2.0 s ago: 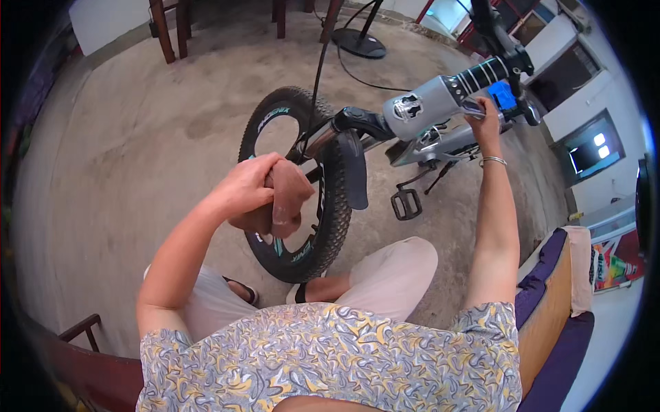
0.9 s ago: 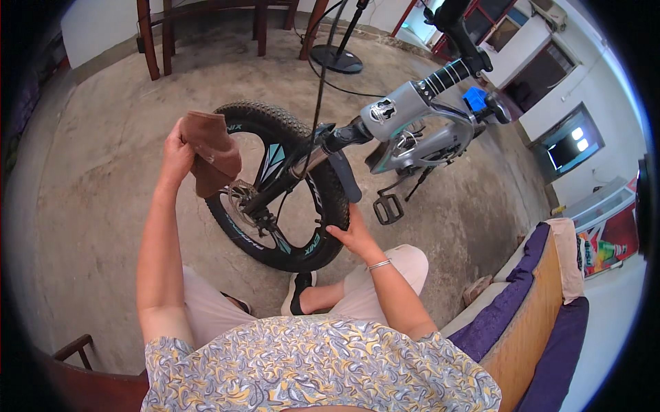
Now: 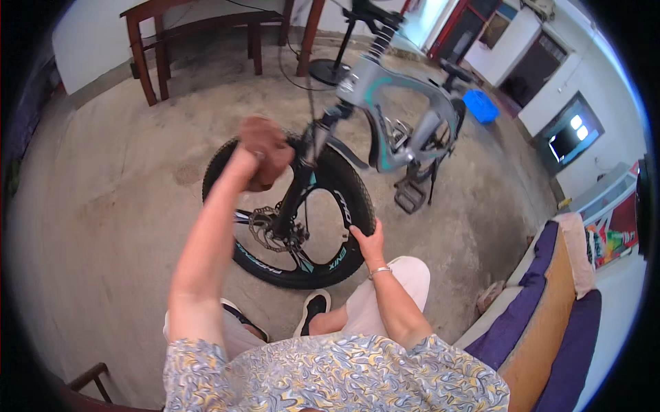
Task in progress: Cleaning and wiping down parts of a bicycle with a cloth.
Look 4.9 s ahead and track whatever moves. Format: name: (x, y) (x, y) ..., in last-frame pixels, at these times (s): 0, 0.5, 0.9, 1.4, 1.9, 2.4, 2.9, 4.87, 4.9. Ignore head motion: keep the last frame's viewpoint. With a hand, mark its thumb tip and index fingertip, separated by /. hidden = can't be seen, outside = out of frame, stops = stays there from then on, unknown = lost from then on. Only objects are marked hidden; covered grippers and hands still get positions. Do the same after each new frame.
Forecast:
silver and teal bicycle: (384, 118) (304, 118) (288, 121) (278, 126) (281, 118) (282, 117) (291, 121) (291, 111) (290, 110)
brown cloth: (266, 152) (321, 172) (226, 213) (232, 206) (244, 197) (248, 199) (257, 198) (272, 196) (272, 196)
left hand: (268, 141)/(269, 131) (307, 152)/(315, 151) (218, 192)/(220, 194) (220, 178)/(223, 183) (238, 176)/(242, 180) (243, 179)/(251, 185) (255, 183)/(256, 181) (273, 178)/(275, 182) (273, 177)/(275, 182)
right hand: (352, 226)/(370, 215) (343, 223)/(358, 219) (341, 215)/(356, 208) (341, 214)/(358, 204) (342, 220)/(357, 212) (338, 218)/(350, 214) (338, 215)/(348, 215) (355, 188)/(356, 191) (355, 187)/(356, 191)

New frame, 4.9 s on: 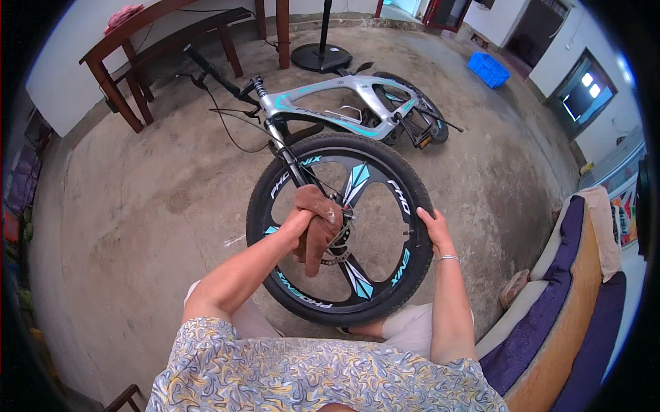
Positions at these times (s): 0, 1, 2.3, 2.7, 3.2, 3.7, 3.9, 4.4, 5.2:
silver and teal bicycle: (330, 116) (315, 112) (273, 165) (291, 161) (311, 181) (310, 195) (303, 195) (310, 196) (342, 182)
brown cloth: (319, 226) (314, 222) (303, 236) (310, 232) (312, 244) (308, 243) (307, 248) (315, 235) (318, 236)
left hand: (319, 205)/(321, 207) (316, 203)/(325, 203) (295, 213)/(311, 214) (300, 209)/(315, 207) (301, 214)/(317, 212) (292, 207)/(309, 203) (290, 216)/(308, 211) (294, 203)/(311, 196) (302, 207)/(318, 194)
right hand: (418, 209)/(418, 211) (440, 259)/(445, 238) (453, 135)/(431, 84) (479, 324)/(429, 287) (513, 268)/(457, 235) (536, 258)/(466, 212) (529, 210)/(455, 175) (523, 183)/(458, 159) (487, 131)/(423, 132)

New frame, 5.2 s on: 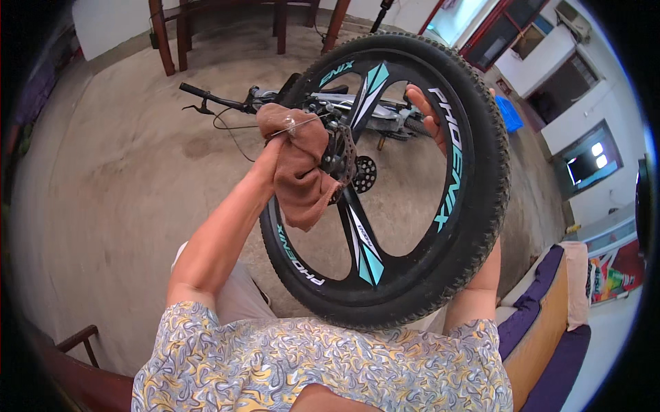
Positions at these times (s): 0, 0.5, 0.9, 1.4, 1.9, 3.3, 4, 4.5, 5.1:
silver and teal bicycle: (345, 106) (370, 115) (366, 125) (356, 114) (340, 118) (328, 90) (336, 106) (344, 97) (334, 100)
brown cloth: (299, 165) (318, 166) (302, 165) (244, 202) (215, 189) (179, 76) (178, 108) (194, 88) (256, 166)
black perforated plastic axle cap: (363, 174) (369, 195) (368, 204) (375, 182) (382, 170) hidden hidden hidden hidden
left hand: (295, 128)/(312, 124) (314, 129)/(332, 133) (297, 129)/(297, 132) (240, 193)/(260, 198) (206, 184)/(237, 173) (187, 92)/(169, 77) (168, 134)/(167, 113) (190, 148)/(212, 107) (241, 155)/(238, 155)
right hand: (486, 98)/(433, 79) (367, 178)/(358, 170) (365, 188)/(359, 179) (369, 173)/(358, 168) (402, 147)/(374, 146) (314, 33)/(308, 46) (226, 103)/(253, 80) (221, 99)/(244, 87) (224, 125)/(234, 113)

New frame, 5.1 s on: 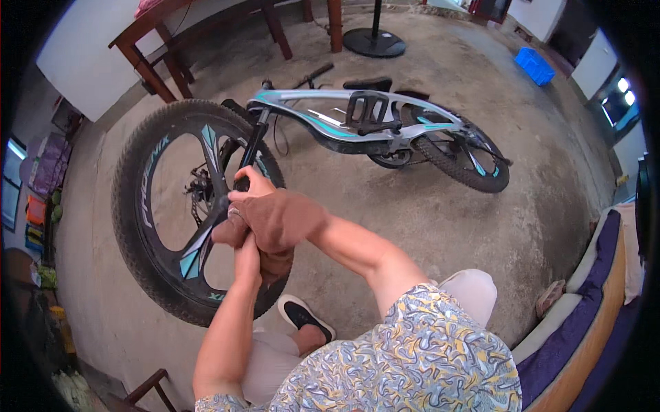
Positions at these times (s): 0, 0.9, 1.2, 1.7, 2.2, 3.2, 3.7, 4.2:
silver and teal bicycle: (335, 129) (321, 129) (321, 129) (321, 129) (321, 129) (315, 143) (311, 140) (319, 140)
brown cloth: (273, 227) (247, 237) (298, 264) (305, 250) (287, 260) (244, 266) stops
black perforated plastic axle cap: hidden (346, 176) (346, 176) (339, 182) (341, 224) (250, 210) (245, 211) (245, 214)
left hand: (254, 224)/(254, 218) (261, 240)/(259, 236) (301, 268)/(291, 265) (301, 264)/(297, 238) (304, 238)/(294, 246) (229, 249)/(221, 247) stops
right hand: (231, 196)/(238, 176) (369, 196)/(366, 194) (386, 204)/(386, 201) (345, 195)/(342, 183) (344, 233)/(347, 222) (252, 226)/(246, 203) (254, 218)/(242, 202) (248, 220)/(240, 201)

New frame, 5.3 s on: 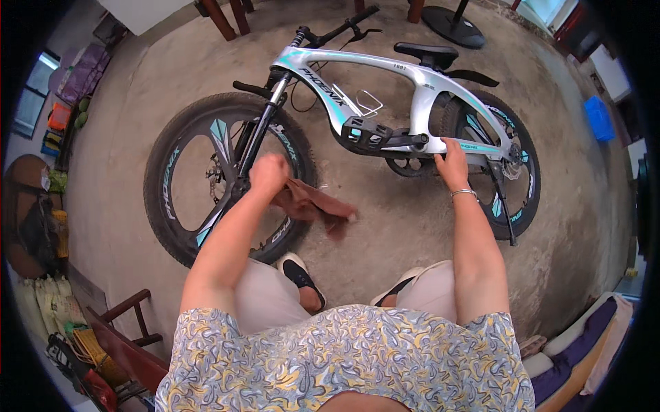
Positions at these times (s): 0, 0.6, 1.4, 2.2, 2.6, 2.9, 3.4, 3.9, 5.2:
silver and teal bicycle: (345, 122) (343, 122) (347, 128) (348, 133) (364, 120) (368, 108) (386, 113) (374, 126) (376, 114)
brown cloth: (312, 206) (296, 180) (300, 174) (299, 173) (297, 173) (296, 171) (295, 154) (299, 176) (288, 176)
left hand: (286, 166)/(280, 163) (271, 142)/(267, 148) (241, 142)/(256, 137) (244, 145)/(259, 142) (251, 136)/(261, 133) (258, 133)/(262, 131) (266, 133)/(263, 127) (264, 137)/(260, 132) (274, 162)/(268, 148)
right hand: (436, 156)/(443, 139) (428, 156)/(431, 145) (463, 161)/(459, 165) (462, 151)/(460, 151) (471, 139)/(469, 138) (479, 129)/(479, 126) (486, 129)/(485, 129) (410, 149)/(421, 146) (392, 156)/(378, 128)

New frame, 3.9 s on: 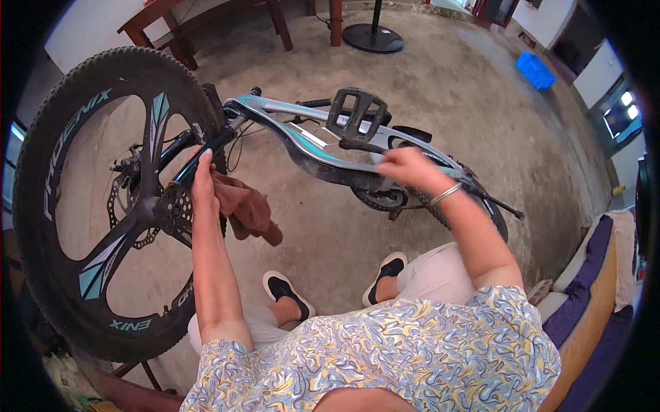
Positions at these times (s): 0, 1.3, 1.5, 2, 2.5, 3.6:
silver and teal bicycle: (325, 163) (326, 162) (325, 171) (332, 179) (185, 369) (98, 345)
brown cloth: (244, 209) (234, 204) (226, 245) (239, 258) (140, 385) (76, 349)
left hand: (209, 153)/(205, 148) (219, 183)/(214, 163) (213, 211)/(207, 194) (203, 239)/(199, 222) (102, 368)/(103, 364) (58, 332)/(59, 327)
right hand: (379, 171)/(387, 171) (355, 184)/(341, 152) (361, 184)/(345, 156) (375, 182)/(353, 154) (210, 336)/(186, 313) (107, 367)/(104, 364)

